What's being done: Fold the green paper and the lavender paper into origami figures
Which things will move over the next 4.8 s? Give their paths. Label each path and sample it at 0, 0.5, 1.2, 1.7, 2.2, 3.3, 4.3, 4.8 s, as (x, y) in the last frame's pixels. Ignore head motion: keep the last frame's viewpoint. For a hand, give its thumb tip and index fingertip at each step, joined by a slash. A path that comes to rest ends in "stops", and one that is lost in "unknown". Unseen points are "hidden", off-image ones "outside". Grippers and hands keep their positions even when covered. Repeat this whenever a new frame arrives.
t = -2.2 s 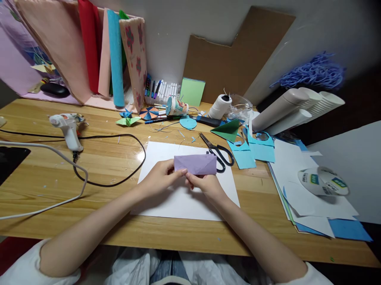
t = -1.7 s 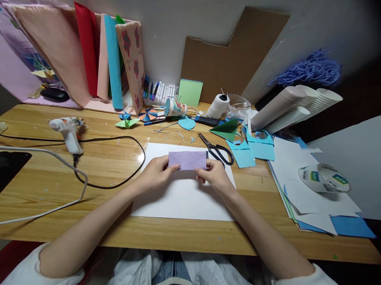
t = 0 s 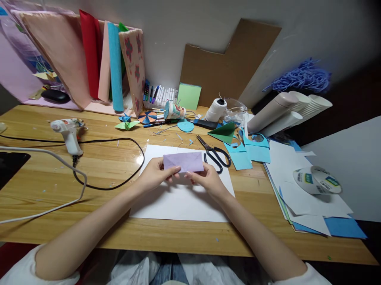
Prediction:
lavender origami paper: (183, 162) (184, 164) (183, 165) (185, 170) (196, 160) (181, 181) (176, 169) (180, 169)
left hand: (182, 168)/(179, 170) (182, 170)/(178, 174) (183, 174)/(179, 176) (180, 182)/(179, 184) (175, 162)/(174, 165) (181, 166)/(185, 187) (176, 157)/(185, 173) (175, 156)/(184, 169)
right hand: (187, 171)/(186, 171) (188, 173)/(191, 176) (185, 171)/(188, 173) (182, 175)/(184, 177) (195, 166)/(195, 165) (184, 185)/(186, 185) (192, 172)/(186, 161) (192, 175)/(186, 173)

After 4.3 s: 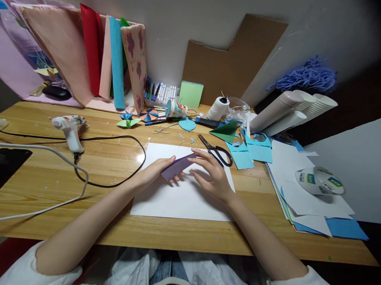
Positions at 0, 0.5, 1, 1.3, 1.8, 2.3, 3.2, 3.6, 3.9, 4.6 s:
lavender origami paper: (178, 167) (181, 168) (189, 159) (186, 163) (189, 167) (192, 169) (188, 155) (186, 160) (186, 160) (181, 168)
left hand: (177, 155)/(187, 171) (177, 154)/(186, 167) (181, 157)/(187, 163) (182, 160)/(186, 169) (185, 170)/(189, 174) (187, 172)/(190, 179) (182, 162)/(186, 165) (184, 168)/(188, 171) (184, 168)/(188, 172) (186, 175)/(186, 168)
right hand: (194, 171)/(187, 160) (194, 174)/(187, 172) (197, 166)/(196, 167) (193, 172)/(188, 172) (186, 176)/(185, 175) (192, 175)/(189, 166) (194, 166)/(205, 159) (191, 171)/(194, 161) (192, 169)/(192, 160) (190, 177)/(185, 171)

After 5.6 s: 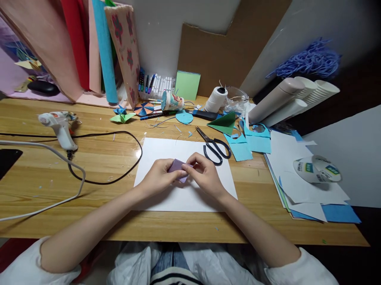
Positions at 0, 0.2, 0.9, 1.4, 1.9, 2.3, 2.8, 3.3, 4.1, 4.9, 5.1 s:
left hand: (185, 172)/(180, 176) (185, 178)/(182, 184) (188, 175)/(183, 175) (190, 172)/(184, 181) (183, 165)/(178, 180) (181, 162)/(179, 175) (187, 171)/(184, 170) (183, 161)/(181, 166) (184, 163)/(182, 168) (184, 163)/(183, 175) (184, 165)/(187, 174)
right hand: (184, 166)/(187, 169) (180, 170)/(182, 171) (184, 163)/(188, 174) (184, 161)/(190, 172) (186, 160)/(192, 173) (183, 164)/(188, 177) (184, 161)/(191, 174) (187, 161)/(182, 152) (186, 164)/(181, 157) (192, 167)/(189, 170) (190, 165)/(187, 166)

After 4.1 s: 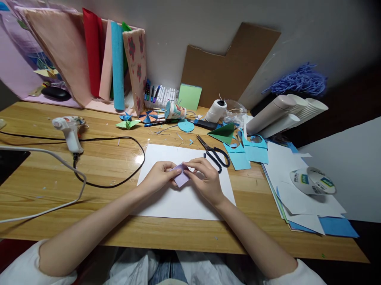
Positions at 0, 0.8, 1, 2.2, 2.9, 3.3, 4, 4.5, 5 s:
left hand: (186, 169)/(183, 174) (186, 169)/(184, 182) (186, 172)/(188, 180) (185, 169)/(184, 177) (183, 175)/(182, 185) (180, 168)/(180, 177) (188, 175)/(184, 179) stops
right hand: (188, 171)/(183, 164) (193, 174)/(191, 176) (191, 172)/(189, 172) (188, 166)/(191, 172) (186, 172)/(186, 176) (183, 173)/(185, 169) (188, 170)/(186, 162) (189, 171)/(183, 167) (190, 170)/(186, 171)

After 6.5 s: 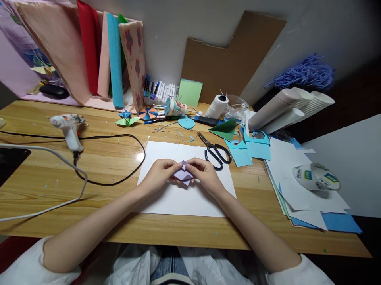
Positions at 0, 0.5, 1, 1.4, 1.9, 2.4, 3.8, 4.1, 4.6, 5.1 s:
lavender origami paper: (184, 173) (181, 165) (183, 167) (183, 168) (184, 169) (184, 169) (184, 169) (183, 170) (183, 171) (188, 166)
left hand: (186, 163)/(184, 173) (179, 157)/(180, 165) (182, 164)/(181, 171) (182, 164)/(184, 170) (181, 166)/(183, 172) (182, 165)/(182, 172) (184, 166)/(179, 177) (185, 167)/(179, 176) (185, 166)/(176, 174) (189, 162)/(180, 170)
right hand: (186, 165)/(182, 166) (185, 168)/(183, 167) (184, 170)/(184, 169) (183, 171)/(184, 171) (182, 171)/(184, 171) (183, 170)/(184, 170) (185, 167)/(187, 171) (184, 168)/(186, 172) (185, 170)/(187, 174) (189, 166)/(193, 170)

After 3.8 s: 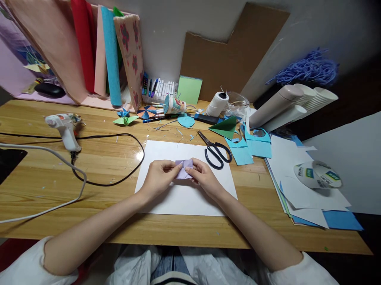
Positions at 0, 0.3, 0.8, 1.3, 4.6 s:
lavender origami paper: (184, 169) (183, 170) (182, 171) (188, 166) (186, 161)
left hand: (184, 165)/(179, 177) (185, 166)/(178, 175) (185, 166)/(176, 174) (189, 162)/(179, 169) (186, 156)/(185, 163)
right hand: (185, 167)/(187, 171) (184, 168)/(186, 172) (185, 169)/(187, 173) (189, 166)/(193, 169) (300, 129)/(304, 129)

